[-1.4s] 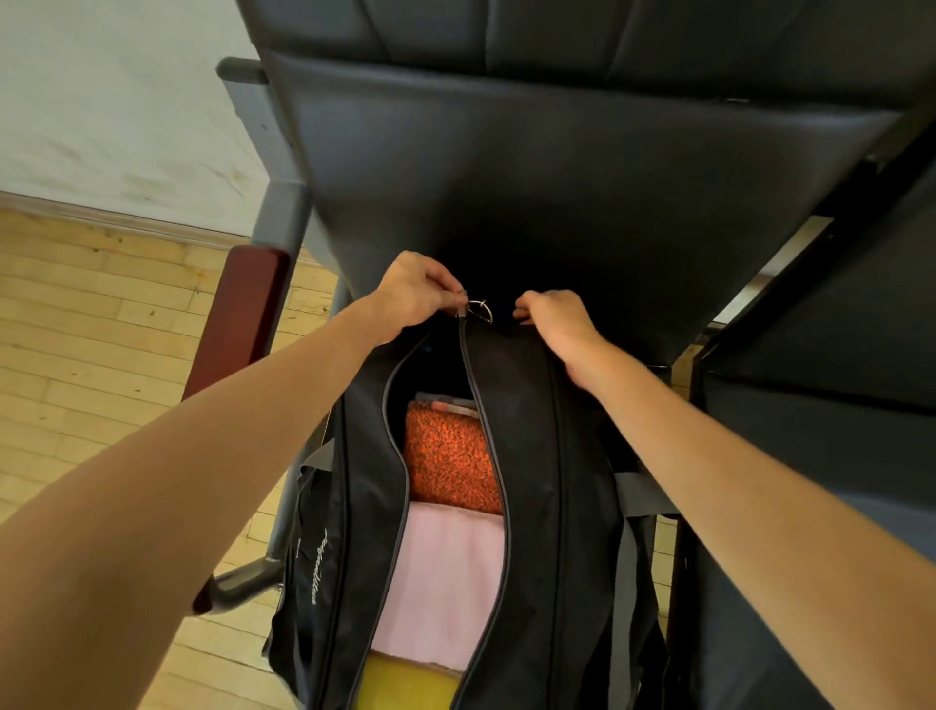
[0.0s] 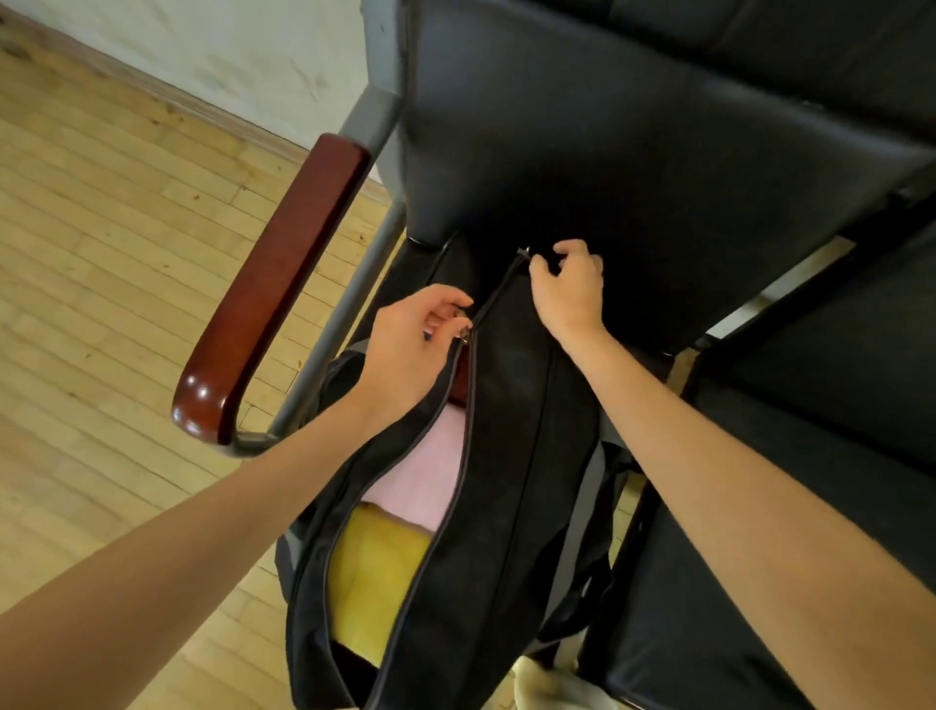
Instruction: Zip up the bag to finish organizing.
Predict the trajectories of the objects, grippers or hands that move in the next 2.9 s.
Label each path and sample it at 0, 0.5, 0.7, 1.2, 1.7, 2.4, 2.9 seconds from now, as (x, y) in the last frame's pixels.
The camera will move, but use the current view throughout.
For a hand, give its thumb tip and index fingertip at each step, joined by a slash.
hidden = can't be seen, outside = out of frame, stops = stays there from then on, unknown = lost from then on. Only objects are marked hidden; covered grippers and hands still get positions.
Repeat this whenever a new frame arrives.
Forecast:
black duffel bag: (453, 476) (455, 505) (453, 500) (443, 522) (413, 563) (404, 589) (417, 546)
left hand: (459, 320)/(471, 310) (458, 369)/(477, 362) (444, 437)/(461, 429) (414, 493)/(438, 483) (390, 602)/(413, 585) outside/(381, 688) outside
right hand: (539, 256)/(551, 249) (524, 282)/(538, 274) (533, 298)/(545, 284) (464, 417)/(459, 413) (445, 517)/(429, 510) (429, 569)/(413, 576) (444, 579)/(422, 548)

